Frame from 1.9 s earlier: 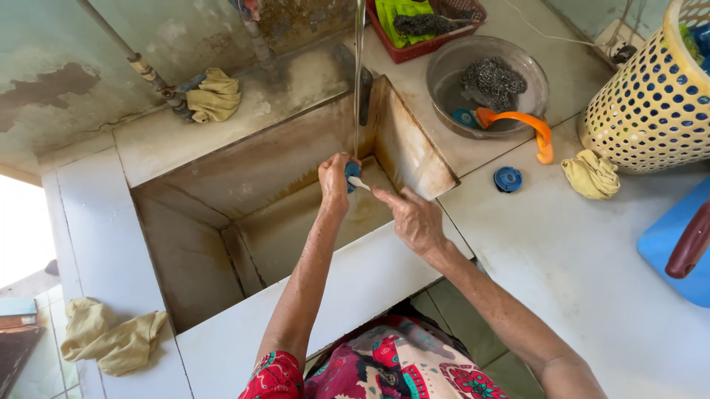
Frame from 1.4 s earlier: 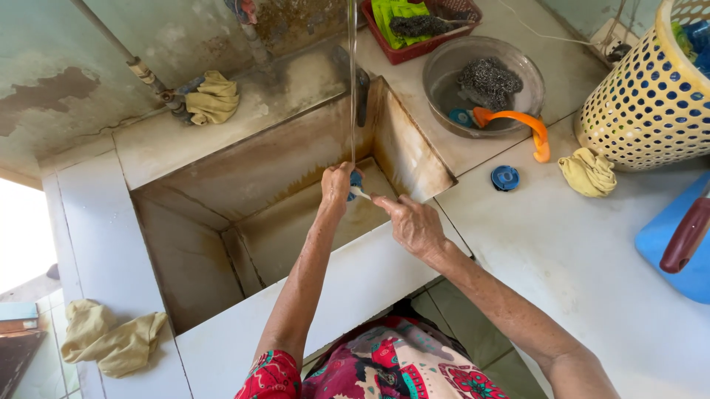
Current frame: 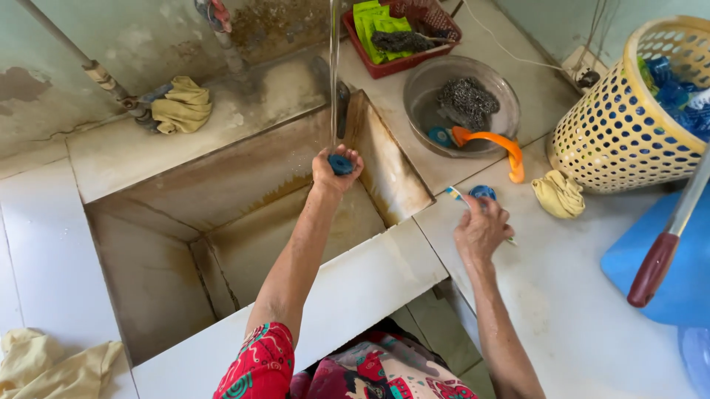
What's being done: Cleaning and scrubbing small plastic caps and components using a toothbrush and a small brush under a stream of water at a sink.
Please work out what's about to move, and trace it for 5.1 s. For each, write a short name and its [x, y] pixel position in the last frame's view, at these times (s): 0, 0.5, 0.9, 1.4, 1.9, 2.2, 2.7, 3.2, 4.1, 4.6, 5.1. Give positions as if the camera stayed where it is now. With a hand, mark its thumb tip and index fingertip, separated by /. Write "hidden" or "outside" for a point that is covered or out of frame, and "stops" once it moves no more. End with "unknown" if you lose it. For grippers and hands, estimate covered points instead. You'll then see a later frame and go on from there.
blue plastic cap: [339, 164] [326, 152] [316, 162] [329, 164] [321, 151] [325, 152] [326, 154] [318, 155] [325, 147] [330, 147] [336, 156]
left hand: [326, 150]/[342, 149] [315, 140]/[324, 138] [306, 161]/[307, 159] [323, 166]/[327, 152] [326, 158]/[315, 143] [327, 164]/[318, 146] [331, 163]/[316, 140] [321, 154]/[311, 142] [310, 141]/[309, 136] [328, 150]/[326, 136] [340, 162]/[334, 157]
right hand: [465, 215]/[464, 197] [328, 162]/[329, 153] [324, 155]/[326, 160] [335, 155]/[331, 153] [334, 154]/[336, 146] [333, 156]/[330, 151] [334, 150]/[332, 153] [328, 143]/[320, 150] [320, 152]/[322, 147] [337, 138]/[332, 139] [346, 125]/[339, 145]

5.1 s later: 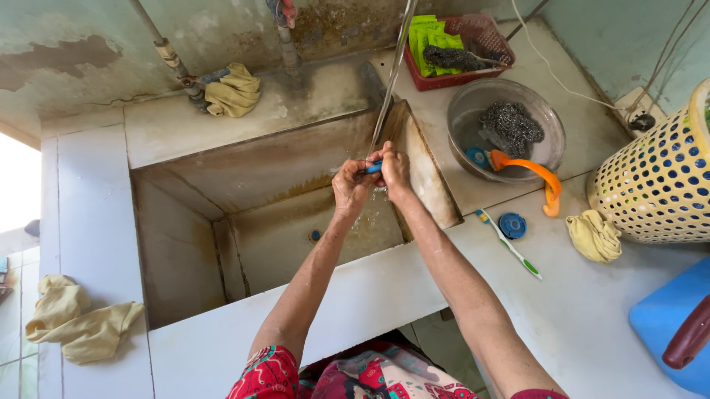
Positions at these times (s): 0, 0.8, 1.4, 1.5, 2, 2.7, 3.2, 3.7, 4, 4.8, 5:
blue plastic cap: [373, 167] [367, 153] [364, 154] [364, 156] [367, 155] [383, 187] [420, 217] outside outside outside outside
left hand: [377, 174]/[371, 168] [358, 155]/[359, 146] [357, 151]/[365, 162] [355, 152]/[362, 152] [359, 159]/[360, 137] [378, 192]/[379, 193] [368, 198]/[363, 181] [477, 266]/[480, 257] outside outside outside
right hand: [387, 139]/[377, 157] [379, 145]/[379, 149] [376, 161]/[370, 149] [376, 158]/[371, 149] [368, 170]/[365, 156] [393, 190]/[392, 169] [410, 220]/[422, 203] [674, 398]/outside outside outside outside

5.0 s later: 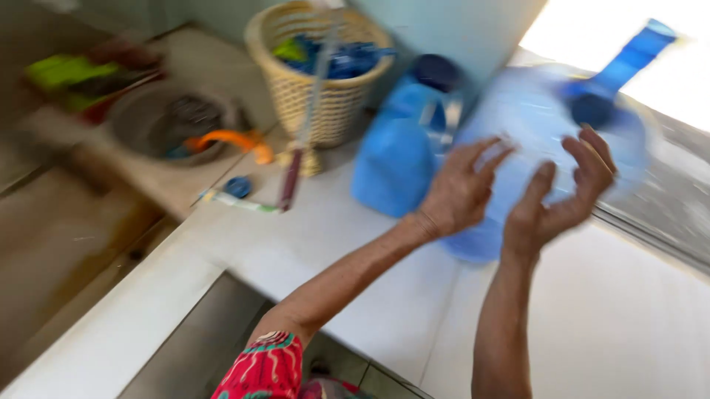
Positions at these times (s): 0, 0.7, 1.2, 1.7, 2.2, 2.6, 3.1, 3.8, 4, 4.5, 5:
white and green toothbrush: [240, 203] [240, 203] [240, 203] [240, 203] [240, 203] [240, 203] [240, 203] [227, 196] [228, 201] [83, 235] [88, 237]
teal-blue plastic cap: [179, 151] [179, 151] [179, 151] [179, 151] [182, 121] [113, 134] [85, 232] [71, 252] [64, 248] [62, 242] [87, 249]
left hand: [487, 183]/[510, 145] [179, 235]/[180, 216] [240, 197]/[236, 154] [91, 187]/[85, 166] [75, 255]/[78, 248] [88, 243]/[92, 240] [75, 238]/[75, 228] [48, 245]/[56, 244] [28, 243]/[54, 237] [26, 242]/[54, 221] [47, 250]/[72, 231]
right hand: [547, 162]/[565, 145] [173, 224]/[161, 218] [244, 188]/[245, 169] [157, 127]/[153, 125] [181, 120]/[183, 117] [119, 136]/[118, 130] [83, 234]/[77, 226] [221, 203]/[217, 190] [224, 205]/[222, 195] [86, 239]/[85, 230] [86, 244]/[75, 240]

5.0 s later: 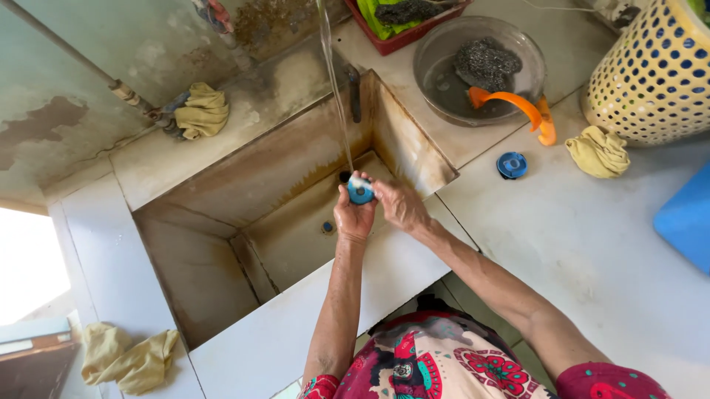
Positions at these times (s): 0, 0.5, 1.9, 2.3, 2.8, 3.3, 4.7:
white and green toothbrush: [379, 191] [377, 206] [390, 198] [387, 197] [391, 185] [387, 189] [360, 183]
teal-blue plastic cap: [359, 191] [358, 192] [366, 184] [362, 184] [365, 185] [365, 182] [348, 168]
left hand: [336, 184]/[355, 171] [336, 189]/[349, 173] [374, 183]/[373, 168] [368, 191]/[368, 169] [369, 187]/[370, 172] [370, 188]/[368, 169] [334, 148]/[339, 156]
right hand: [377, 197]/[370, 190] [380, 202]/[369, 198] [388, 197]/[387, 196] [389, 196]/[386, 193] [392, 186]/[391, 184] [387, 190]/[388, 190] [373, 183]/[360, 163]

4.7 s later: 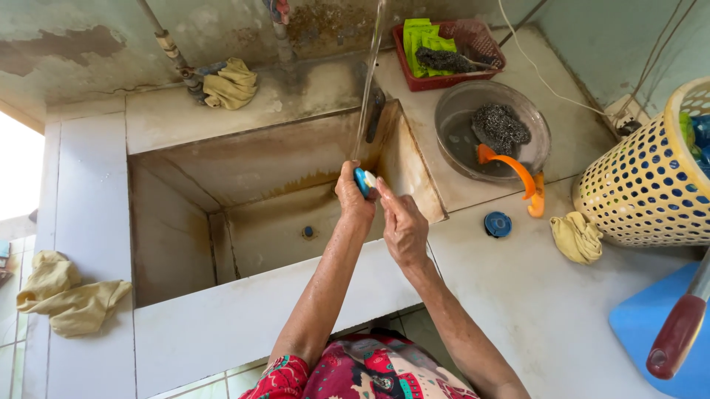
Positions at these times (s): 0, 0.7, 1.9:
white and green toothbrush: [384, 195] [391, 192] [396, 185]
teal-blue plastic cap: [363, 183] [375, 184] [386, 173]
left hand: [354, 160]/[356, 170] [370, 158]/[372, 169] [369, 168]/[392, 158]
right hand: [385, 202]/[381, 180] [395, 199]/[391, 178] [398, 188]/[394, 168]

